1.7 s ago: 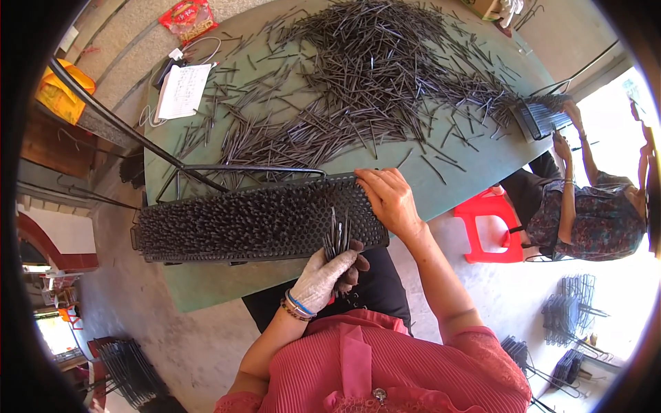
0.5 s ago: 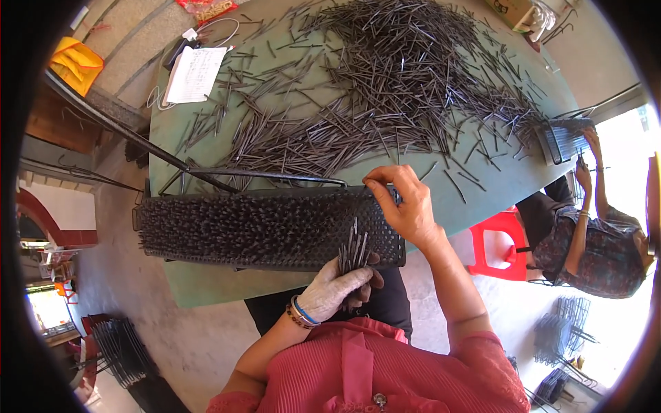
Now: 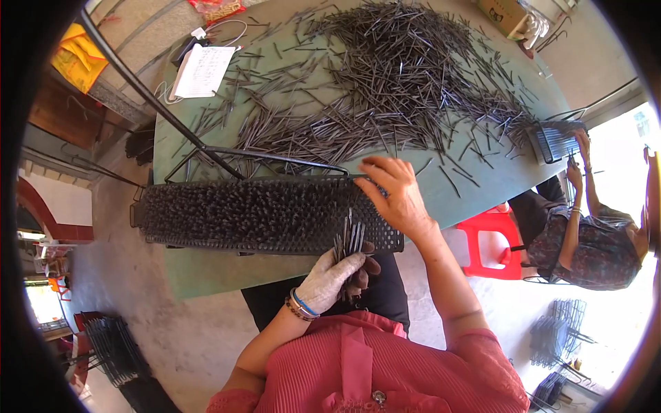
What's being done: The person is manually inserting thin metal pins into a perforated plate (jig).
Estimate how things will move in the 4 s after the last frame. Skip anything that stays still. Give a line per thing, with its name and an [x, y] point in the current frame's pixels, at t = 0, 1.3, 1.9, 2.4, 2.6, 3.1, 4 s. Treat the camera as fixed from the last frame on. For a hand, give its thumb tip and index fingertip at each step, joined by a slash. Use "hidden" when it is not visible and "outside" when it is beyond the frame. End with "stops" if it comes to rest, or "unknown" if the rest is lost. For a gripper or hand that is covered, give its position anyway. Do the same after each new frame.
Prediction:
bundle of thin metal pins: [349, 246] [342, 255] [342, 255] [342, 256] [340, 254] [361, 258] [356, 268]
left hand: [360, 255]/[370, 251] [356, 259]/[363, 255] [354, 259]/[362, 257] [355, 259]/[364, 257] [356, 258]/[363, 255] [371, 265]/[381, 264] [364, 265]/[377, 263]
right hand: [366, 180]/[366, 169] [374, 173]/[375, 165] [366, 184]/[365, 169] [360, 185]/[358, 174] [372, 193]/[375, 179] [371, 234]/[365, 229] [393, 170]/[393, 161]

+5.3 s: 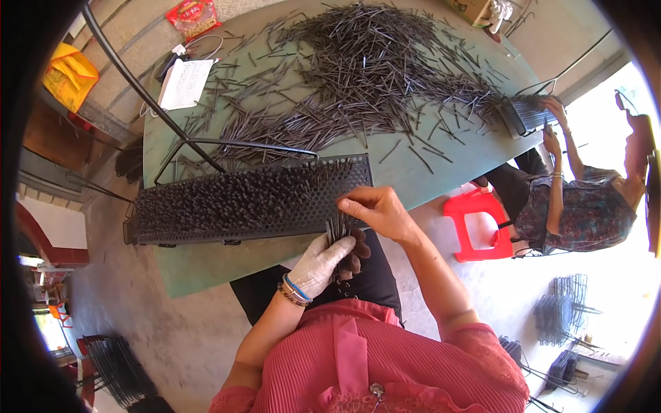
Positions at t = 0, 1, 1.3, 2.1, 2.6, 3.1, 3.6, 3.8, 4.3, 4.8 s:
bundle of thin metal pins: [337, 233] [338, 239] [328, 242] [313, 243] [320, 240] [319, 234] [324, 235] [323, 236] [315, 236] [314, 232]
left hand: [350, 238]/[359, 238] [350, 242]/[360, 242] [340, 246]/[349, 248] [325, 252]/[333, 251] [329, 242]/[338, 243] [328, 243]/[338, 244] [333, 240]/[343, 238] [331, 241]/[342, 240] [326, 240]/[336, 239] [323, 240]/[333, 241]
right hand: [345, 202]/[343, 201] [367, 150]/[366, 138] [365, 178]/[361, 160] [340, 236]/[333, 226] [379, 148]/[392, 120] [368, 160]/[370, 143] [336, 212]/[335, 208] [341, 206]/[338, 206] [342, 156]/[345, 147] [330, 169]/[330, 152]

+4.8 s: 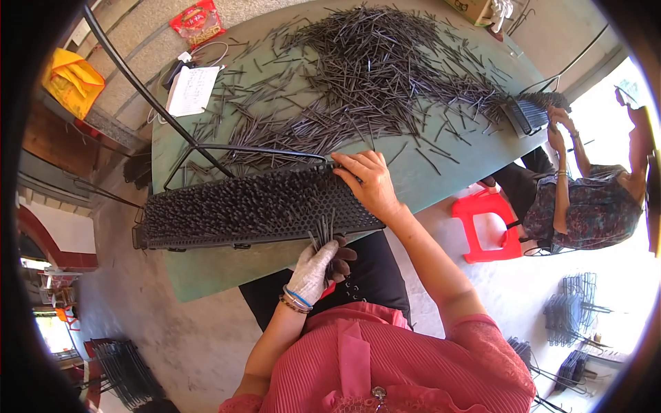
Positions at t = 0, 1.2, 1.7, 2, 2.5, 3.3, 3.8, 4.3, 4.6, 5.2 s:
right hand: [338, 172]/[337, 155] [344, 160]/[345, 148] [341, 169]/[340, 157] [337, 179]/[334, 165] [346, 175]/[344, 162] [368, 175]/[367, 169] [365, 157]/[370, 151] [359, 167]/[362, 158] [358, 169]/[360, 157] [342, 215]/[342, 210]

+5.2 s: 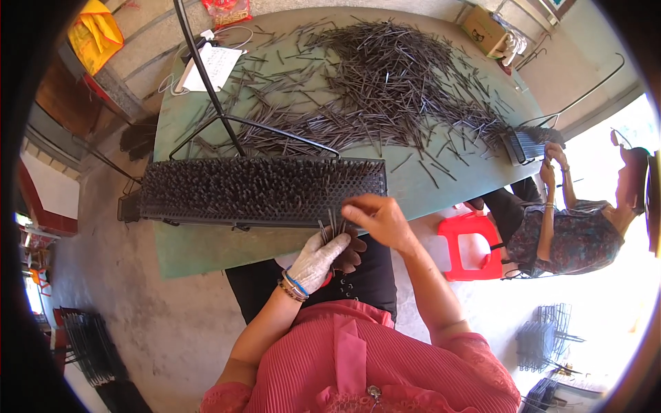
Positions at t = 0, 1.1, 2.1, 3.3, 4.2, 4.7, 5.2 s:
bundle of thin metal pins: [333, 229] [331, 231] [338, 232] [341, 237] [346, 232] [341, 229] [367, 168]
right hand: [348, 210]/[347, 206] [383, 159]/[386, 153] [361, 197]/[360, 188] [385, 157]/[388, 150] [375, 170]/[376, 158] [348, 211]/[348, 204] [375, 169]/[371, 163]

